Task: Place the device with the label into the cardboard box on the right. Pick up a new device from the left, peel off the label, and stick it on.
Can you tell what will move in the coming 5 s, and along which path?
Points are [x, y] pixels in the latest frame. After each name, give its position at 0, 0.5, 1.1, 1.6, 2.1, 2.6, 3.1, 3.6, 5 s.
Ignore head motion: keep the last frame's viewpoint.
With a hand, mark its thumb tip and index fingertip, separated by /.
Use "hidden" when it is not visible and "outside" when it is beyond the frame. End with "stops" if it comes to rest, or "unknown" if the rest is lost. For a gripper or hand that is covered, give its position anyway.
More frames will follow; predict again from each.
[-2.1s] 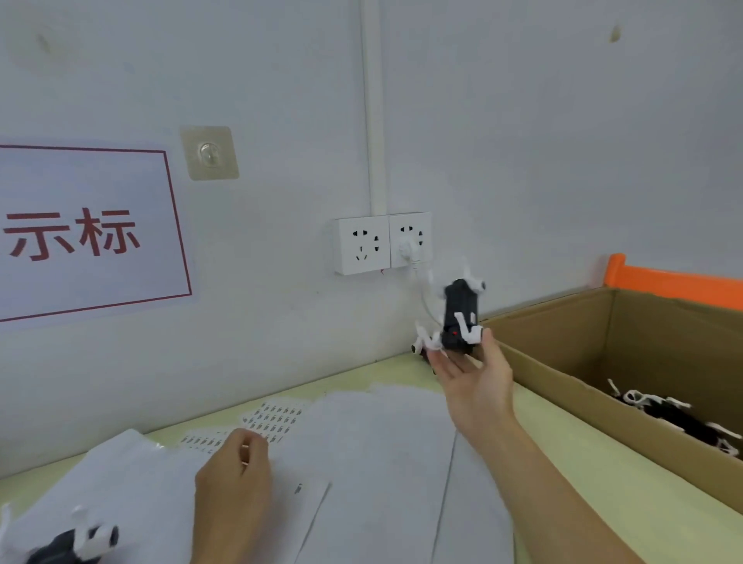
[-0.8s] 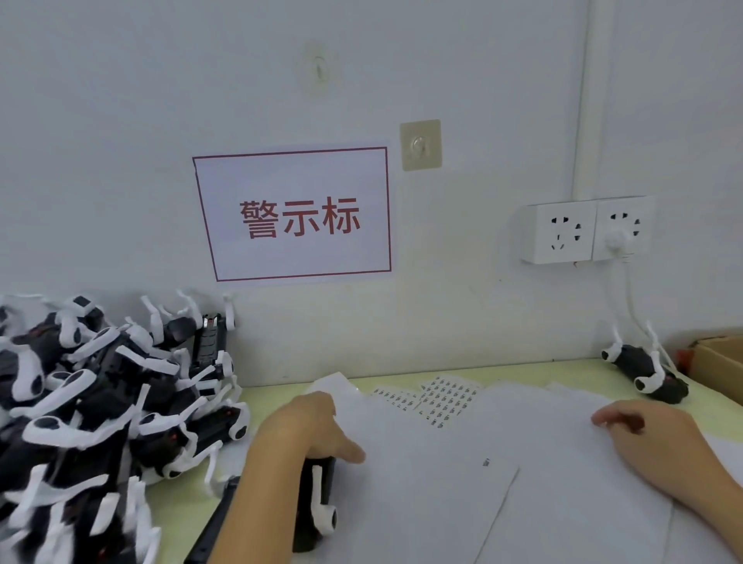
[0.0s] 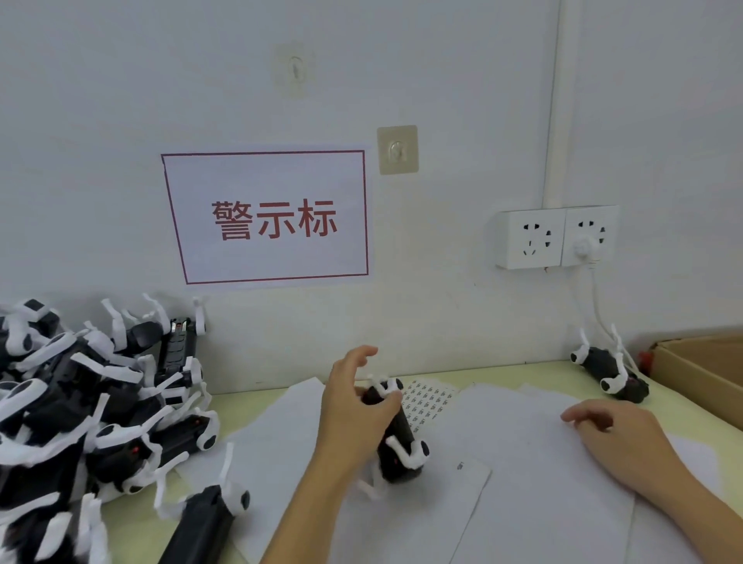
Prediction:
black and white robot dog toy: [392, 433] [375, 434] [373, 426] [393, 408] [380, 399] [362, 398] stops
small white label sticker: [460, 466] [460, 466] [460, 466] [460, 466] [460, 466] [460, 466] [460, 466] [445, 435] hidden
nearly empty white label backing sheet: [406, 512] [406, 512] [406, 512] [406, 512] [406, 512] [406, 512] [410, 514] [419, 520] [411, 540]
left hand: [401, 385]/[386, 353] [343, 381]/[333, 409] [363, 428]/[379, 402] [381, 384]/[385, 411] [393, 395]/[393, 376] [455, 414]/[457, 389] [473, 462]/[460, 438] [465, 428]/[437, 400] [451, 436]/[445, 444]
right hand: [585, 421]/[561, 423] [583, 421]/[560, 424] [585, 424]/[561, 426] [585, 423]/[561, 425] [585, 423]/[561, 424] [587, 415]/[569, 425] [473, 445]/[468, 459] [456, 432]/[456, 450] [457, 436]/[449, 451]

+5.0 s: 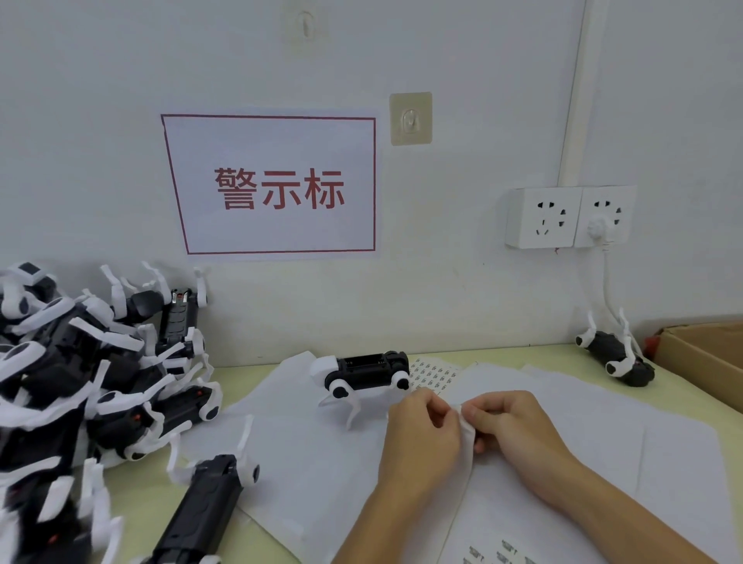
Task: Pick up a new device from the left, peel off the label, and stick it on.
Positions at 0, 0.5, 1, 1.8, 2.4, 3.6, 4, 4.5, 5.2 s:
nearly empty white label backing sheet: [412, 512] [413, 525] [416, 517] [420, 520] [430, 511] [436, 514] [436, 513] [430, 505] [412, 489]
left hand: [458, 412]/[452, 419] [458, 411]/[448, 423] [440, 406]/[455, 401] [460, 418]/[456, 414] [449, 411]/[462, 421] [449, 411]/[460, 426] [455, 403]/[459, 417] [457, 421]/[460, 417] [409, 406]/[430, 409]
right hand: [463, 412]/[455, 427] [458, 407]/[450, 424] [465, 407]/[456, 423] [460, 415]/[457, 434] [454, 407]/[449, 424] [457, 410]/[451, 423] [457, 409]/[452, 425] [465, 410]/[460, 423] [474, 391]/[495, 422]

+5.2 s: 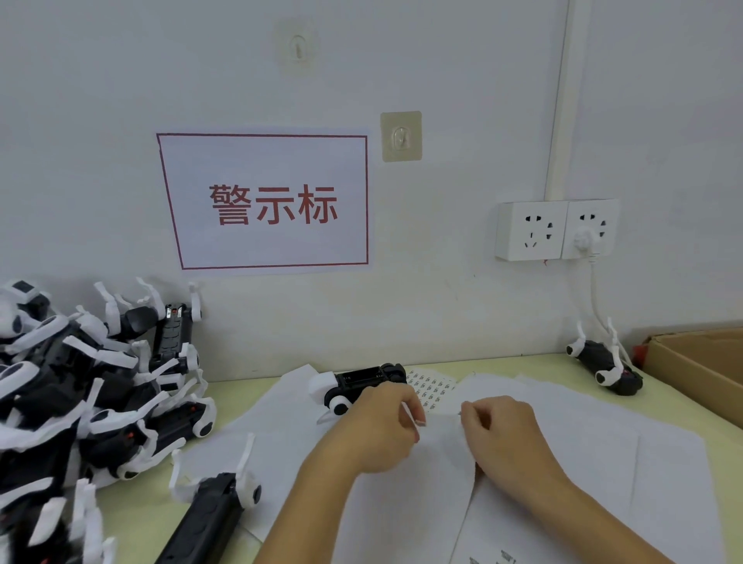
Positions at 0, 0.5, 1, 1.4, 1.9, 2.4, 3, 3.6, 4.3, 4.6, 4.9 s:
small white label sticker: hidden [435, 407] [443, 414] [445, 389] [436, 380] [433, 382] [428, 386] [439, 408] [440, 421] stops
left hand: [403, 421]/[423, 423] [411, 424]/[436, 400] [430, 423]/[444, 406] [443, 410]/[449, 408] [445, 400]/[452, 396] [440, 398]/[445, 396] [431, 395]/[437, 396] [432, 411]/[442, 415] [429, 421]/[431, 428] [424, 413]/[428, 427] [371, 382]/[378, 338]
right hand: [466, 404]/[487, 435] [441, 413]/[438, 408] [444, 414]/[442, 421] [462, 410]/[445, 396] [455, 423]/[435, 383] [454, 424]/[432, 384] [454, 432]/[423, 391] [465, 427]/[436, 414] [445, 419]/[440, 427] stops

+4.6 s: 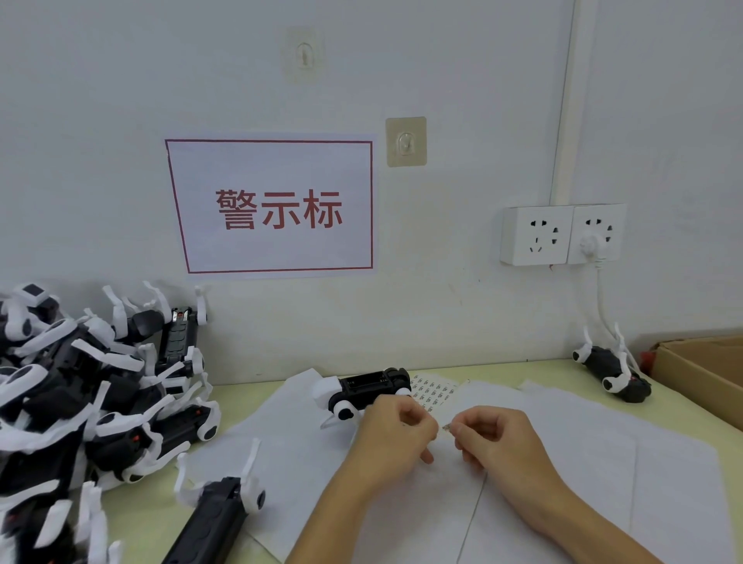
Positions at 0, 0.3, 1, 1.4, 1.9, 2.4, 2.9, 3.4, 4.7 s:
black and white robot dog toy: [368, 390] [370, 390] [398, 395] [427, 430] [434, 431] stops
small white label sticker: [446, 427] [443, 430] [458, 416] [486, 386] [458, 403] [449, 409] stops
left hand: [428, 419]/[432, 433] [375, 386]/[382, 343] [418, 371]/[400, 363] [449, 414]/[430, 372] [447, 430]/[443, 371] [450, 430]/[450, 378] [451, 423]/[451, 377] [450, 423]/[452, 379] [445, 415]/[454, 379]
right hand: [449, 427]/[447, 438] [446, 428]/[445, 438] [459, 422]/[460, 429] [485, 390]/[487, 397] [455, 396]/[461, 407] [447, 402]/[448, 414] stops

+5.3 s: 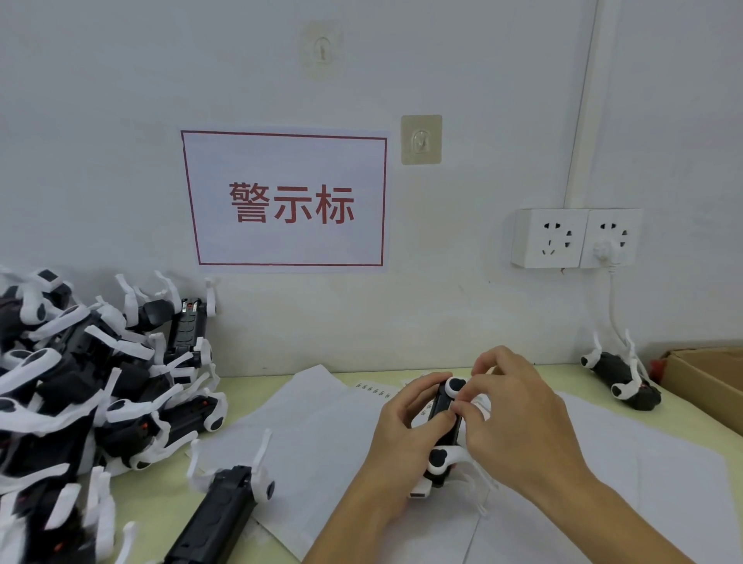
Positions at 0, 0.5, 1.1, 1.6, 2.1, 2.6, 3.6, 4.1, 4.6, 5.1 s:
black and white robot dog toy: [442, 433] [444, 434] [444, 433] [443, 435] [442, 435] [442, 435] [441, 435] [442, 435] [446, 434] [446, 401]
small white label sticker: hidden hidden hidden [453, 408] [452, 409] hidden hidden [454, 408] [457, 410] [467, 396]
left hand: [450, 414]/[457, 377] [451, 414]/[461, 377] [456, 413]/[458, 375] [449, 421]/[461, 376] [441, 425]/[459, 376] [452, 410]/[457, 377] [438, 413]/[456, 378] [438, 415]/[457, 380] [437, 421]/[458, 381] [422, 391]/[417, 367]
right hand: [455, 403]/[454, 407] [459, 393]/[459, 400] [446, 400]/[445, 383] [449, 413]/[442, 397] [454, 406]/[445, 395] [453, 401]/[444, 395] [449, 405]/[443, 394] [447, 416]/[442, 398] [464, 388]/[452, 403] [486, 397]/[482, 365]

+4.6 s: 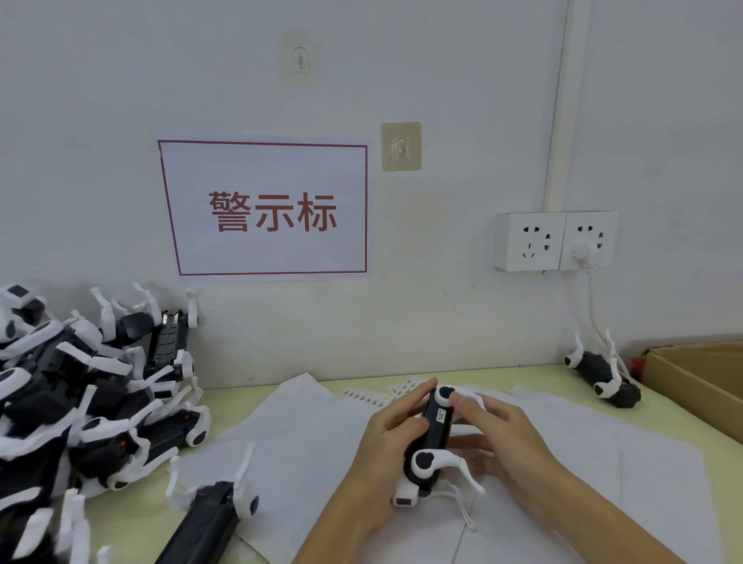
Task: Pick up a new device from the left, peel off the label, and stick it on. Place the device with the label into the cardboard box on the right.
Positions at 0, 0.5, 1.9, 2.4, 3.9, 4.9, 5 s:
black and white robot dog toy: [431, 440] [431, 406] [532, 423] hidden hidden hidden hidden
small white label sticker: [441, 415] [451, 400] [546, 405] hidden hidden hidden hidden
white sheet with printed labels: [525, 512] [525, 512] [525, 512] [525, 512] [506, 491] [417, 417] [432, 443]
left hand: [422, 426]/[442, 386] [405, 398]/[401, 373] [368, 414]/[388, 417] [385, 428]/[412, 434] [508, 477]/[528, 417] [464, 363]/[468, 345] [503, 384]/[494, 361]
right hand: [447, 393]/[436, 408] [470, 401]/[466, 369] [552, 384]/[549, 423] [639, 356]/[619, 358] [654, 488]/[660, 490] [626, 490]/[621, 444] [625, 488]/[620, 442]

